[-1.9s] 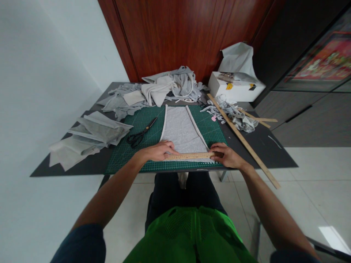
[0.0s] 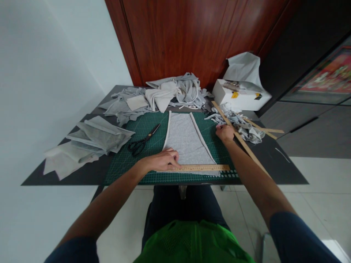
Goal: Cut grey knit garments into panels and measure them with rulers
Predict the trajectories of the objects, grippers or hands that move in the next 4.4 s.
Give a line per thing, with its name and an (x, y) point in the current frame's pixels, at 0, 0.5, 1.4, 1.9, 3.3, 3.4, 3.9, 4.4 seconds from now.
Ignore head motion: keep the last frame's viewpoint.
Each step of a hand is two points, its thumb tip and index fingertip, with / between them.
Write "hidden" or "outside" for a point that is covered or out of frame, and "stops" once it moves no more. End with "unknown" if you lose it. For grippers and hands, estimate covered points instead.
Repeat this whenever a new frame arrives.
pink tailor's chalk: (218, 127) (202, 137) hidden hidden hidden hidden hidden hidden
left hand: (175, 169)/(181, 170) (173, 169)/(179, 170) (162, 167)/(179, 168) (163, 166)/(179, 168) (165, 169)/(175, 169) (165, 169)/(175, 169) (167, 169)/(177, 169) (174, 169)/(182, 170)
right hand: (217, 127)/(218, 129) (202, 136)/(203, 138) (166, 178)/(156, 177) (164, 176)/(156, 178) (178, 176)/(168, 177) (179, 176)/(170, 177) (183, 176)/(173, 176) (189, 176)/(179, 174)

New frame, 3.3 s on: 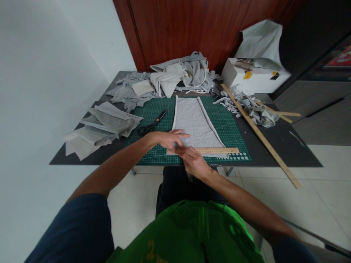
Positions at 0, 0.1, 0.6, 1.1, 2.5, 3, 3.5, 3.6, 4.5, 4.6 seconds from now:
left hand: (173, 151)/(182, 152) (173, 151)/(183, 152) (175, 152)/(184, 152) (182, 151)/(189, 153) (190, 150)/(192, 156) (192, 151)/(197, 154) (196, 149)/(204, 154) (198, 150)/(203, 155) (197, 149)/(208, 153) (199, 149)/(208, 153)
right hand: (186, 157)/(177, 158) (187, 157)/(178, 158) (191, 158)/(181, 157) (197, 157)/(187, 155) (211, 156)/(203, 157) (210, 157)/(201, 157) (217, 157)/(207, 155) (215, 158)/(205, 155) (224, 158)/(215, 156) (225, 158)/(216, 155)

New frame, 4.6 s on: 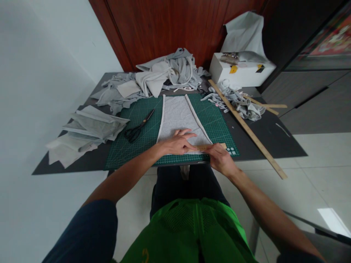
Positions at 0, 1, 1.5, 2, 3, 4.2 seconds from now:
left hand: (187, 148)/(196, 151) (190, 151)/(196, 157) (191, 151)/(197, 157) (192, 151)/(196, 157) (199, 156)/(205, 154) (198, 156)/(209, 149)
right hand: (213, 155)/(203, 153) (219, 153)/(211, 153) (221, 152)/(211, 152) (213, 141)/(214, 142) (207, 141)/(206, 138) (207, 141)/(204, 139)

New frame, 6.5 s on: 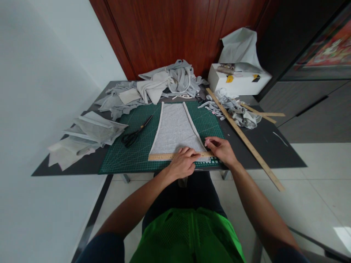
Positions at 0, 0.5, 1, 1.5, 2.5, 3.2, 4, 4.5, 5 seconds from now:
pink tailor's chalk: (207, 141) (212, 138) (217, 136) (221, 134) stops
left hand: (192, 163)/(203, 158) (193, 163)/(202, 158) (194, 163)/(199, 161) (179, 138)/(186, 135) (151, 136)/(155, 132) (152, 135)/(156, 130) (151, 135)/(155, 130) (153, 135)/(157, 131) (155, 135)/(159, 130)
right hand: (205, 141)/(204, 140) (213, 134)/(213, 132) (218, 132)/(219, 130) (191, 138)/(187, 135) (191, 140)/(188, 136) (204, 137)/(199, 134) (203, 137)/(199, 133) (201, 138)/(197, 138) (192, 158)/(190, 159)

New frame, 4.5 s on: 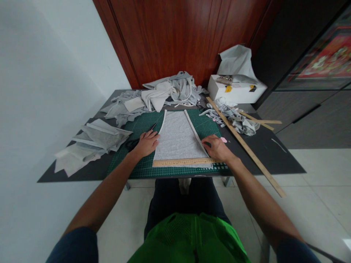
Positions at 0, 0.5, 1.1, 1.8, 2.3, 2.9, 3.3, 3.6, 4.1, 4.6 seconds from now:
long wooden ruler: (243, 144) (243, 144) (243, 144) (233, 146) (218, 148) (177, 172) (171, 171) (171, 170) (171, 170) (166, 170)
left hand: (157, 141)/(161, 137) (160, 141)/(163, 136) (172, 149)/(176, 144) (174, 148)/(179, 145) (174, 147)/(178, 143) (171, 141)/(175, 135) (172, 142)/(175, 137) (174, 145)/(175, 139) (176, 140)/(172, 138) (166, 142)/(169, 142)
right hand: (204, 144)/(200, 144) (196, 164)/(194, 164) (224, 138)/(222, 139) (223, 139)/(227, 142) (215, 134)/(217, 138) (174, 146)/(178, 151) (172, 148)/(172, 150) (172, 151)/(172, 150) (174, 151)/(172, 149) (178, 150)/(175, 147)

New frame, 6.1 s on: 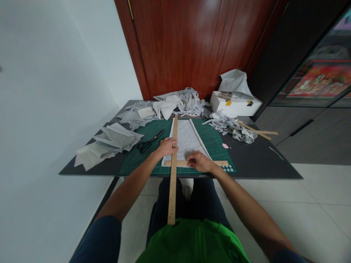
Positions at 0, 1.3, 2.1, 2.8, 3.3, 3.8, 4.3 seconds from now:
short wooden ruler: (196, 164) (206, 164) stops
long wooden ruler: (174, 167) (171, 166) (170, 168) (170, 169) (166, 168) stops
left hand: (177, 149)/(178, 144) (175, 149)/(177, 143) (174, 145)/(176, 145) (172, 146)/(175, 143) (169, 145)/(173, 142) stops
right hand: (189, 165)/(187, 163) (200, 163)/(197, 164) (192, 150)/(188, 145) stops

